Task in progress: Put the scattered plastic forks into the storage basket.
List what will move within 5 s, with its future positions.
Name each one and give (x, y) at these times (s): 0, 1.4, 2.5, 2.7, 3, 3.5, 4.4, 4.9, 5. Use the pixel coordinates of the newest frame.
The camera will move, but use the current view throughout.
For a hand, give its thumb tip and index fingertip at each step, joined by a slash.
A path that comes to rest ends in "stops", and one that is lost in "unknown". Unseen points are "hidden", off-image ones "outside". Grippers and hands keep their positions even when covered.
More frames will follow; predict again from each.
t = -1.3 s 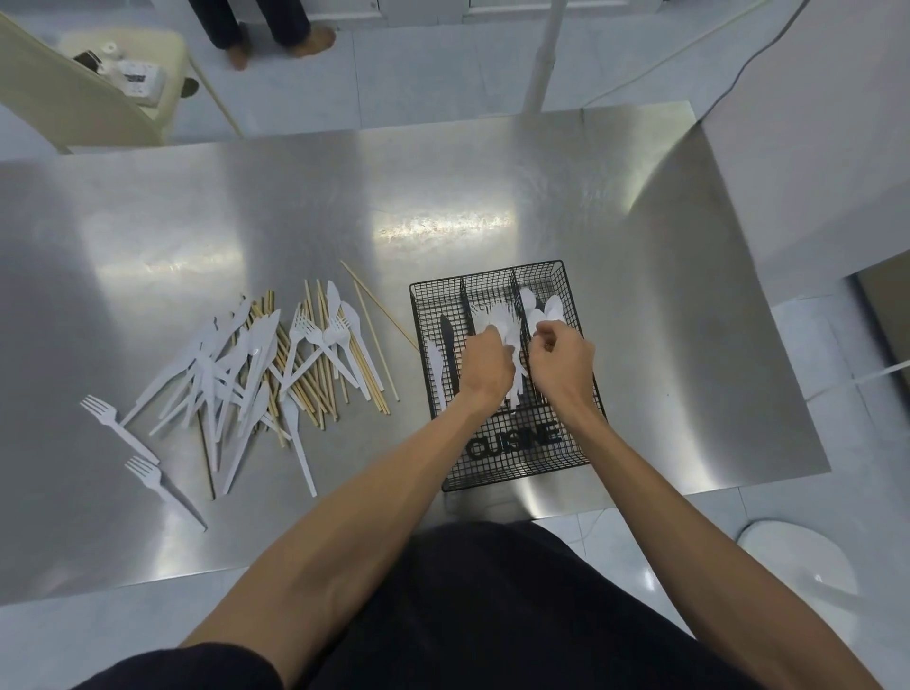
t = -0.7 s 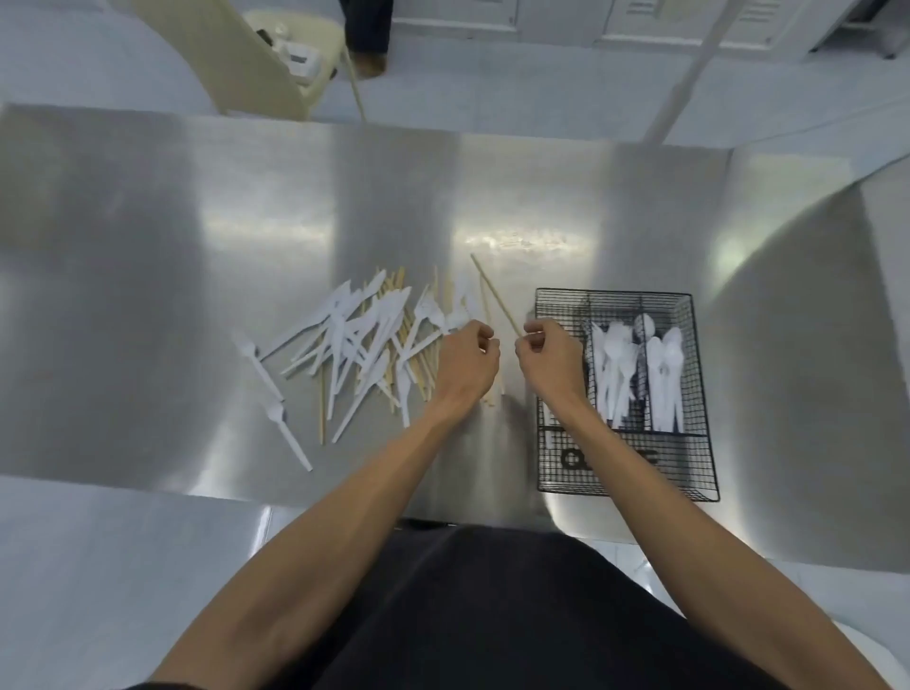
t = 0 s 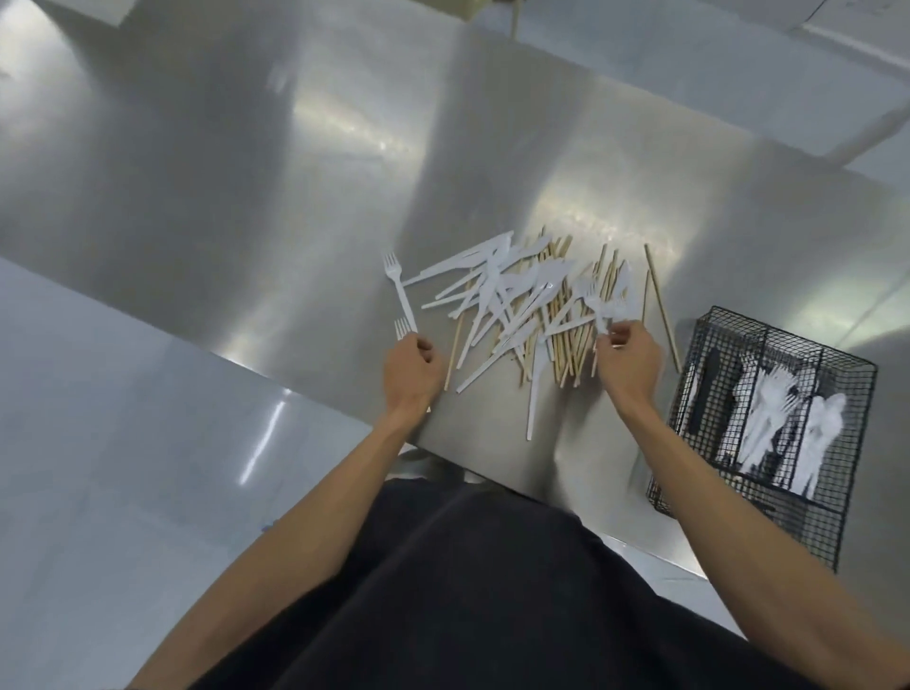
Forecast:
bunch of white plastic forks: (408, 346) (394, 277) (478, 281) (518, 285) (569, 294) (575, 291) (561, 281) stops
bunch of white plastic forks: (601, 316) (608, 304) (593, 310) (620, 319) (646, 338) (653, 341) (626, 298) (619, 295) (617, 294)
left hand: (433, 358)/(432, 355) (402, 293)/(394, 300) (484, 282)/(478, 286) (516, 290)/(513, 298) (561, 308)/(554, 309) (582, 297)/(561, 291) (569, 291)/(553, 291) (556, 292)/(545, 297) (556, 293)/(546, 297)
right hand: (605, 332)/(611, 328) (583, 304)/(583, 322) (582, 318)/(574, 333) (611, 334)/(604, 341) (634, 341)/(635, 348) (633, 356)/(633, 361) (609, 306)/(620, 317) (619, 300)/(618, 315) (614, 299)/(617, 312)

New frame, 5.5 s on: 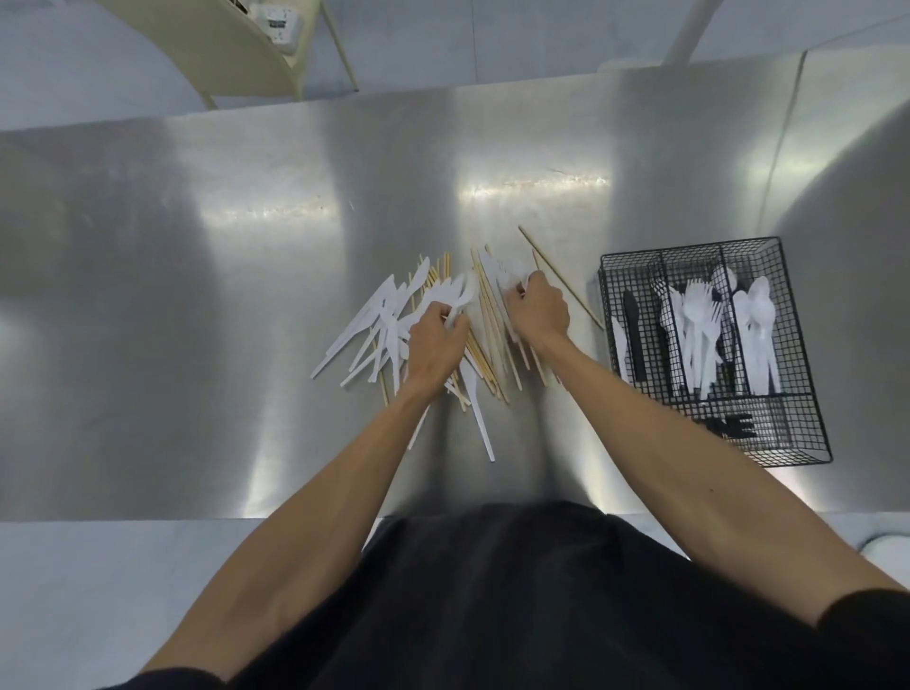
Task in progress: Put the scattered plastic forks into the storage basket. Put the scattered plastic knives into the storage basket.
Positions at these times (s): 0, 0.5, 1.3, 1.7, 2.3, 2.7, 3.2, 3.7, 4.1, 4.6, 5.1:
bunch of white plastic forks: (458, 302) (542, 297) (623, 320) (661, 301) (696, 316) (697, 327) stops
bunch of white plastic forks: (518, 286) (654, 299) (701, 309) (709, 322) (718, 345) (712, 338) (705, 335) stops
left hand: (460, 317)/(454, 326) (549, 307)/(546, 326) (623, 332)/(628, 348) (663, 317)/(663, 334) (712, 317)/(682, 326) (710, 324)/(681, 332) (725, 330)/(695, 341) (661, 315)/(640, 325) (562, 343)/(539, 347) (421, 387)/(411, 402) (379, 380)/(377, 392)
right hand: (515, 287)/(525, 293) (646, 313)/(644, 326) (691, 331)/(702, 334) (721, 338)/(720, 353) (748, 363)/(746, 353) (715, 371)/(703, 364) (745, 346)/(730, 342) (703, 326)/(696, 323) (607, 350)/(606, 347) (513, 388)/(513, 384) (456, 360)/(458, 367)

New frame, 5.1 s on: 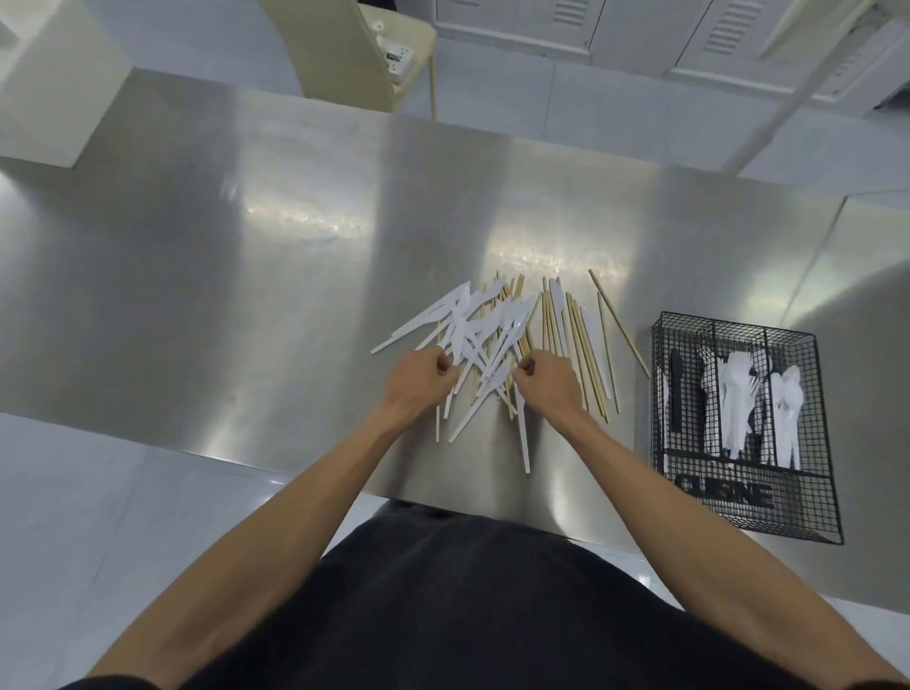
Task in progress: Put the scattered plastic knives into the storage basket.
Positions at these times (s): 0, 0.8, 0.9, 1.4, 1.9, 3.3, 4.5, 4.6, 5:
bunch of white plastic knives: (509, 339) (528, 318) (541, 315) (546, 340) (554, 367) (552, 411) (529, 333) (541, 333) (587, 342)
bunch of white plastic knives: (466, 346) (480, 324) (483, 322) (499, 320) (486, 352) (489, 395) (465, 339) (487, 329) (509, 312)
left hand: (451, 366)/(445, 377) (479, 345)/(468, 340) (481, 339)/(469, 337) (496, 330)/(483, 338) (490, 359)/(487, 358) (478, 414)/(469, 413) (466, 350)/(456, 371) (485, 341)/(473, 361) (512, 337)/(501, 334)
right hand: (520, 368)/(521, 375) (520, 328)/(526, 342) (528, 324)/(532, 340) (541, 351)/(545, 343) (549, 373)/(544, 375) (550, 427)/(553, 431) (511, 345)/(510, 352) (526, 346)/(522, 354) (575, 347)/(568, 363)

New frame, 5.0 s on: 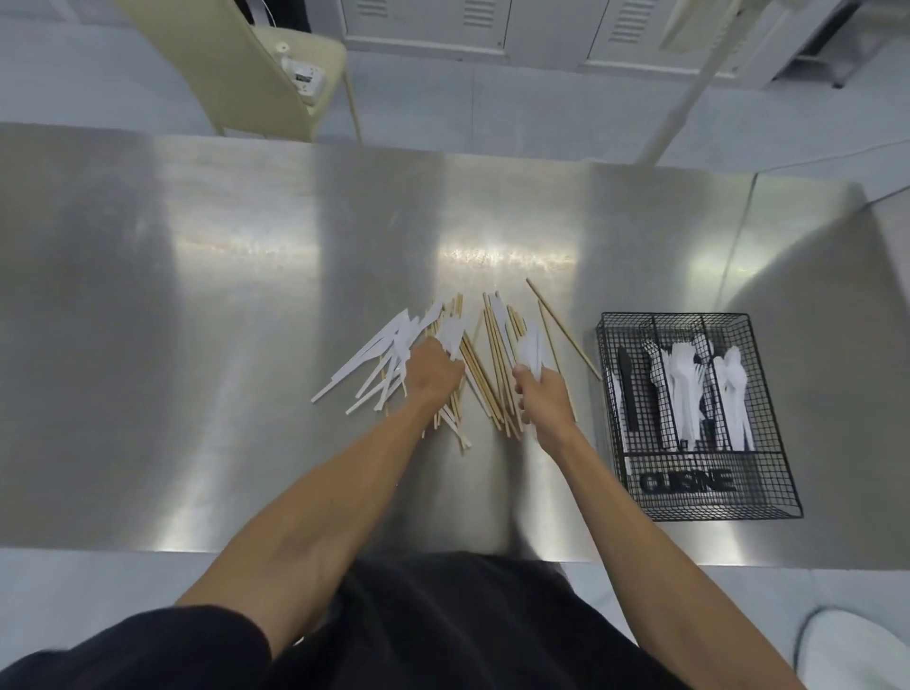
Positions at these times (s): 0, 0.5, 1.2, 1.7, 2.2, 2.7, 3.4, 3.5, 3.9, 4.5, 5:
bunch of white plastic knives: (532, 359) (544, 359) (649, 366) (637, 365) (641, 366) (640, 374) stops
bunch of white plastic knives: (449, 339) (452, 343) (505, 357) (529, 370) (543, 367) (547, 366) (572, 366) (584, 362) (618, 361) (614, 365) (622, 369)
left hand: (457, 363)/(446, 361) (459, 363)/(448, 367) (510, 379)/(510, 395) (546, 391)/(546, 406) (559, 388)/(557, 406) (561, 386)/(557, 400) (586, 384)/(588, 410) (599, 382)/(600, 403) (644, 397)/(628, 378) (641, 400)/(617, 375) (644, 397)/(652, 405)
right hand: (521, 366)/(516, 382) (533, 372)/(533, 382) (646, 389)/(647, 392) (645, 395)/(645, 392) (651, 404)/(649, 405) (639, 424)/(637, 425) (638, 400)/(630, 404) (635, 394)/(635, 403) (692, 384)/(685, 393) (703, 383)/(696, 382) (694, 383)/(689, 382)

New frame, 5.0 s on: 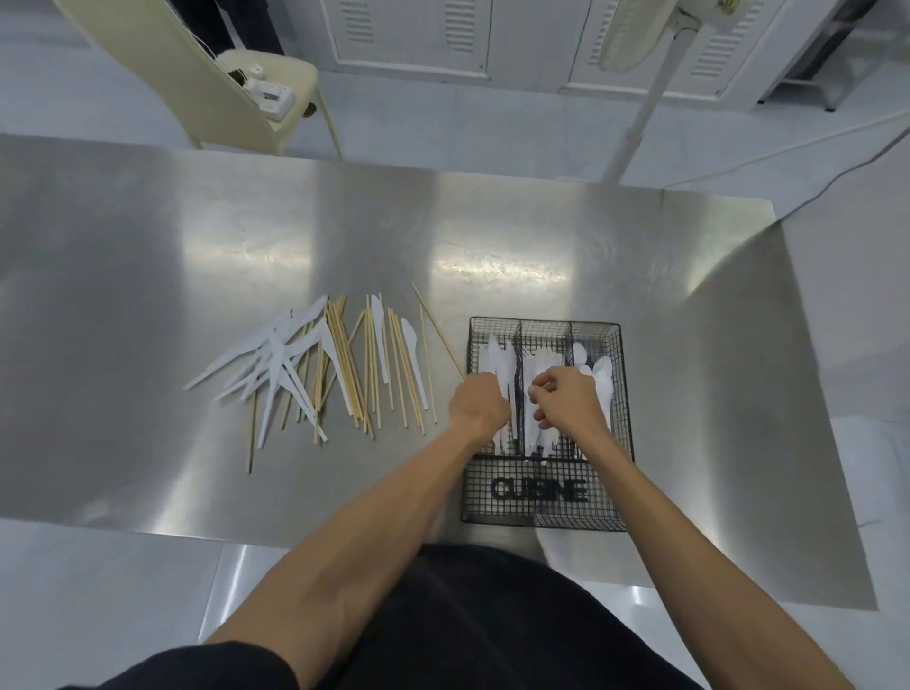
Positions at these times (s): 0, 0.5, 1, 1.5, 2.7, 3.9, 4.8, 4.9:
bunch of white plastic knives: (414, 359) (414, 359) (412, 350) (411, 351) (416, 342) (326, 353) (311, 347) (300, 347)
bunch of white plastic knives: (380, 336) (380, 336) (380, 336) (380, 336) (362, 338) (261, 369) (247, 371) (251, 371)
left hand: (491, 400)/(491, 408) (397, 374)/(387, 387) (331, 380)/(326, 390) (364, 342)/(358, 342) (368, 326)/(365, 327) (260, 385)/(258, 389) (259, 396)/(248, 406) (270, 400)/(258, 411)
right hand: (536, 388)/(537, 387) (449, 370)/(451, 370) (420, 367)/(415, 371) (401, 366)/(407, 368) (418, 355)/(416, 364) (328, 373)/(331, 376) (298, 371)/(302, 373) (290, 372)/(290, 382)

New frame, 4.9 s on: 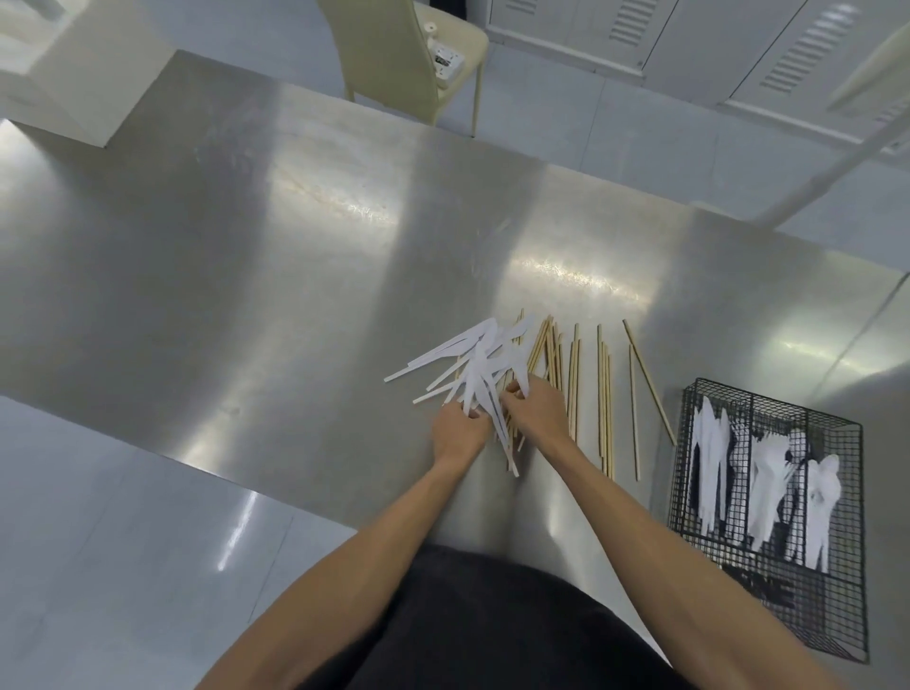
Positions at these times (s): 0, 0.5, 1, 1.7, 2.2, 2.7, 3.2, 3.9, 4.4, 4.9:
bunch of white plastic knives: (519, 370) (497, 366) (551, 357) (599, 416) (720, 460) (719, 450) (707, 446) (722, 468) stops
bunch of white plastic knives: (472, 387) (473, 384) (496, 389) (550, 390) (660, 425) (662, 436) (663, 446) (730, 445) (744, 447) (748, 452)
left hand: (481, 420)/(479, 433) (484, 412)/(485, 424) (498, 414)/(492, 424) (545, 404)/(539, 414) (659, 437)/(651, 442) (648, 456)/(643, 466) (650, 468)/(646, 479) (711, 455)/(708, 464) (723, 466)/(730, 476) (732, 477)/(736, 488)
right hand: (508, 396)/(509, 407) (495, 398)/(501, 405) (534, 386)/(534, 385) (592, 430)/(580, 438) (705, 475)/(695, 491) (704, 467)/(699, 479) (696, 471)/(706, 481) (745, 479)/(754, 503) (792, 496)/(793, 517) (795, 488)/(793, 506)

